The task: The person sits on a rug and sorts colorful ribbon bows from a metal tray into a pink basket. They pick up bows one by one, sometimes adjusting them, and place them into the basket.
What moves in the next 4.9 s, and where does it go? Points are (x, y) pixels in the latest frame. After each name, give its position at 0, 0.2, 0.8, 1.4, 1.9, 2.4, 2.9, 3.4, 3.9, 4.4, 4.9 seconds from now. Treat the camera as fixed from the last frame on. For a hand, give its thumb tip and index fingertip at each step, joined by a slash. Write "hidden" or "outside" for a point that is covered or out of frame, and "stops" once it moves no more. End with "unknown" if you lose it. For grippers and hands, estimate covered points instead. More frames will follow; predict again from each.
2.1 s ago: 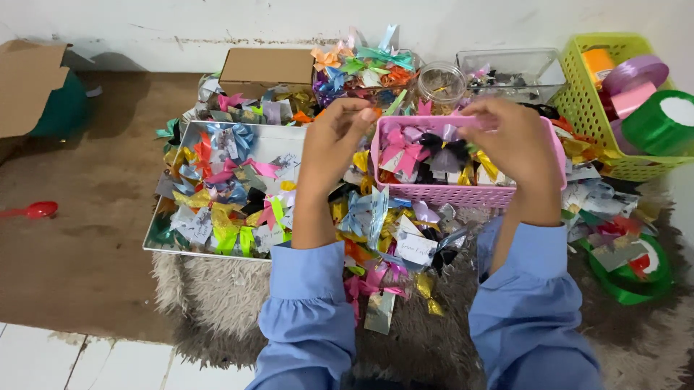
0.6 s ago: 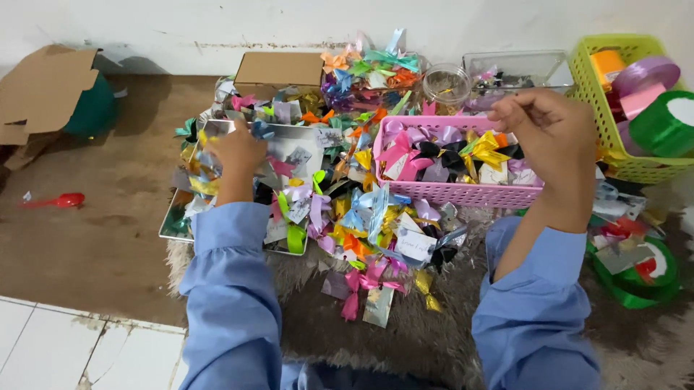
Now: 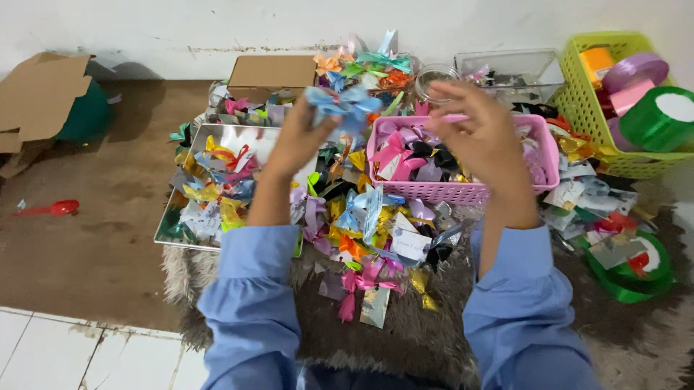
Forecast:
light blue bow with red center and tag: (334, 105) (381, 116) (382, 106) (371, 103) (387, 109) (412, 122) (404, 124) (395, 137) (388, 142) hidden hidden
small light blue bow: (356, 108) (412, 115) (427, 112) (453, 142) hidden hidden hidden hidden hidden (454, 139) hidden
lavender bow with handwritten tag: hidden hidden hidden hidden hidden hidden hidden (293, 200) (291, 202) (370, 142) (390, 127)
left hand: (339, 121)/(336, 101) (390, 135)/(387, 105) (378, 121)/(383, 108) (366, 119)/(361, 102) (382, 126)/(379, 101) (410, 145)/(405, 103) (393, 135)/(392, 107) (301, 160)/(293, 145) (303, 194)/(302, 181) (353, 136)/(356, 120) (383, 142)/(375, 114)
right hand: (429, 126)/(435, 88) (409, 131)/(415, 105) (441, 118)/(439, 93) (471, 138)/(478, 112) (438, 152)/(434, 149) (433, 131)/(434, 101) (424, 136)/(423, 106) (406, 142)/(404, 131) (408, 133)/(408, 135) (372, 170)/(376, 121) (385, 157)/(394, 113)

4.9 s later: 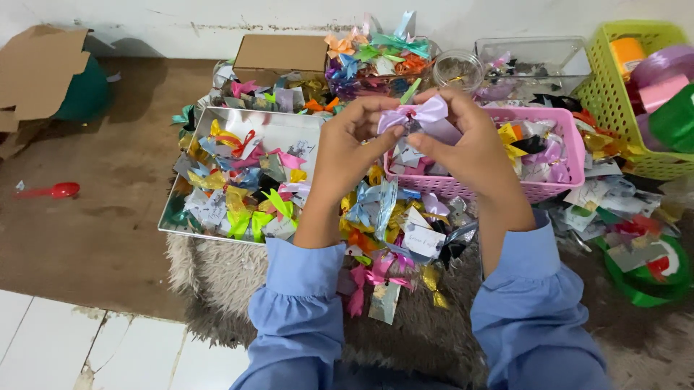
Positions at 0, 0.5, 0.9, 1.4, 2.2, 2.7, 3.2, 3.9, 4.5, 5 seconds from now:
lavender bow with handwritten tag: (413, 117) (423, 121) (428, 125) (479, 123) (458, 126) (496, 123) stops
neon green bow with tag: (280, 206) (280, 206) (280, 206) hidden hidden (369, 113) (428, 118) (409, 140) (425, 142) (425, 142)
lavender bow with red bead: (295, 190) (295, 190) (295, 190) (295, 190) (295, 190) (295, 190) (295, 190) (306, 189) (335, 142) (381, 139)
golden yellow bow: hidden hidden hidden hidden hidden hidden hidden hidden (336, 127) (418, 110)
left hand: (403, 132)/(396, 102) (405, 130)/(404, 117) (399, 125)/(402, 120) (330, 103)/(331, 92) (322, 175)/(315, 163) (345, 123)/(353, 102) (331, 127)/(323, 98) (310, 182)/(300, 170) (334, 140)/(327, 115) (383, 130)/(380, 94)
right hand: (405, 149)/(417, 102) (419, 136)/(428, 103) (419, 138)/(425, 122) (502, 104)/(511, 85) (453, 129)/(453, 128) (406, 142)/(416, 82) (440, 128)/(445, 95) (413, 146)/(419, 154) (397, 143)/(391, 120) (430, 108)/(423, 102)

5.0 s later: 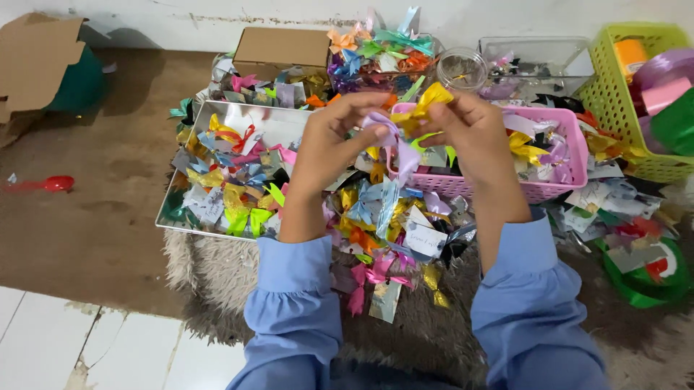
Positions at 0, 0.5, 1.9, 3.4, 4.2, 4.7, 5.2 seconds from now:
lavender bow with red bead: (393, 139) (376, 109) (444, 111) (397, 114) (392, 111) (413, 117) (438, 110)
golden yellow bow: (423, 108) (457, 91) (497, 65) stops
left hand: (388, 129)/(386, 92) (364, 105)/(359, 86) (420, 133)/(415, 99) (415, 116)/(398, 104) (402, 106)/(383, 94) (429, 126)/(410, 98) (420, 122)/(407, 95)
right hand: (435, 106)/(427, 100) (477, 88)/(480, 67) (456, 116)/(465, 96) (432, 121)/(442, 111) (425, 128)/(433, 130) (423, 133)/(439, 93) (434, 121)/(452, 97)

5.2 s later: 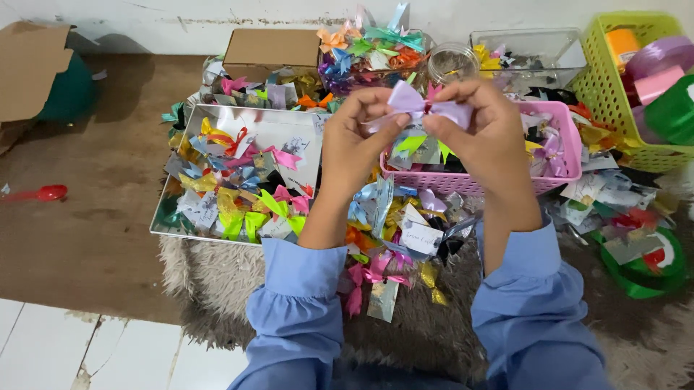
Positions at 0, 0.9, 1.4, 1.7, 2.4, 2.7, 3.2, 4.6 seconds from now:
lavender bow with red bead: (427, 108) (490, 88) (474, 122) stops
pink ribbon bow: (283, 157) (283, 157) (283, 157) (283, 157) (303, 149) (344, 107) (413, 99) (415, 117)
white handwritten paper tag: hidden hidden hidden hidden (288, 155) (311, 112) (389, 105) (409, 151)
left hand: (409, 120)/(395, 94) (401, 124)/(394, 107) (316, 106)/(313, 101) (283, 153)/(273, 136) (294, 165)/(301, 149) (318, 119)/(322, 99) (362, 94)/(383, 113) (404, 122)/(398, 107)
right hand: (423, 119)/(441, 94) (493, 93)/(499, 81) (481, 121)/(480, 125) (466, 137)/(478, 152) (494, 108)/(485, 122) (457, 132)/(449, 130) (418, 122)/(424, 107) (418, 134)/(424, 94)

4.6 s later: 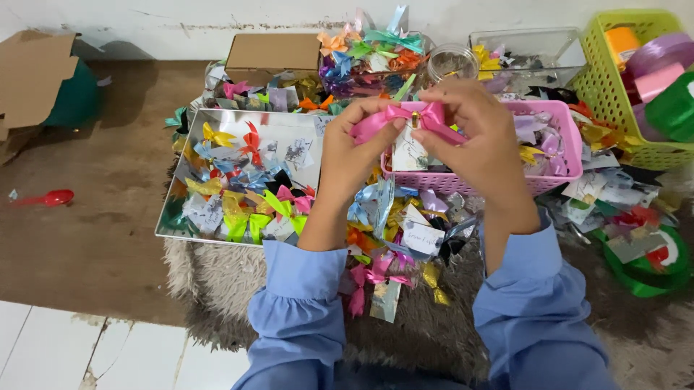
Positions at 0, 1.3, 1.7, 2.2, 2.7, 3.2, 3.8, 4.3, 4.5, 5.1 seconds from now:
pink ribbon bow: (414, 117) (416, 122) (395, 124) (419, 110) (415, 123) (417, 132) (394, 131) (415, 137) stops
white handwritten paper tag: (410, 151) (398, 152) (400, 163) (403, 165) (417, 234) stops
gold twist tie: (415, 119) (412, 120) hidden hidden hidden hidden hidden (441, 115) (436, 118) (420, 130)
left hand: (405, 122)/(398, 108) (403, 123)/(397, 111) (410, 128)/(404, 112) (418, 143)/(413, 111) (426, 138)/(423, 120) (424, 131)/(427, 118) (415, 130)/(417, 117) (421, 137)/(427, 137) (420, 136)/(427, 132) (426, 150)/(422, 131)
right hand: (418, 134)/(424, 94) (440, 104)/(430, 101) (421, 135)/(418, 131) (437, 119)/(437, 113) (429, 132)/(430, 128) (430, 130)/(430, 129) (416, 142)/(417, 138) (446, 108)/(446, 106) (444, 109)/(445, 106) (429, 119)/(429, 119)

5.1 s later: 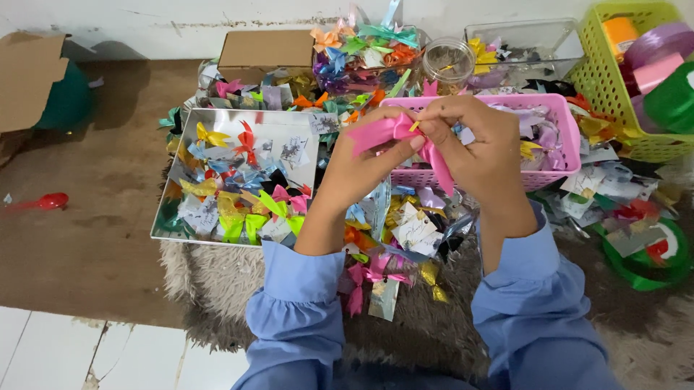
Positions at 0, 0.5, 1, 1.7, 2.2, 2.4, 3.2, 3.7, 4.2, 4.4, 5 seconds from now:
pink ribbon bow: (406, 130) (405, 129) (387, 129) (383, 119) (406, 140) (407, 141) (462, 215) stops
gold twist tie: (414, 126) (395, 135) (407, 128) (395, 132) (440, 116) (443, 118) (475, 210) (493, 262) stops
left hand: (420, 146)/(416, 127) (407, 130)/(403, 122) (405, 130)/(396, 120) (397, 121)/(387, 114) (416, 148)/(413, 135) (417, 148)/(416, 137) (414, 192)/(426, 158) (377, 160)/(368, 142) (387, 161)/(381, 140) (345, 140)/(338, 124) (267, 227)/(263, 168)
right hand: (422, 114)/(422, 114) (421, 121)/(414, 109) (416, 136)/(421, 125) (411, 126)/(410, 128) (421, 122)/(426, 125) (424, 116)/(428, 125) (502, 106)/(508, 113) (619, 109)/(637, 130) (606, 87)/(613, 99) (612, 82)/(619, 93) (611, 74)/(619, 84)

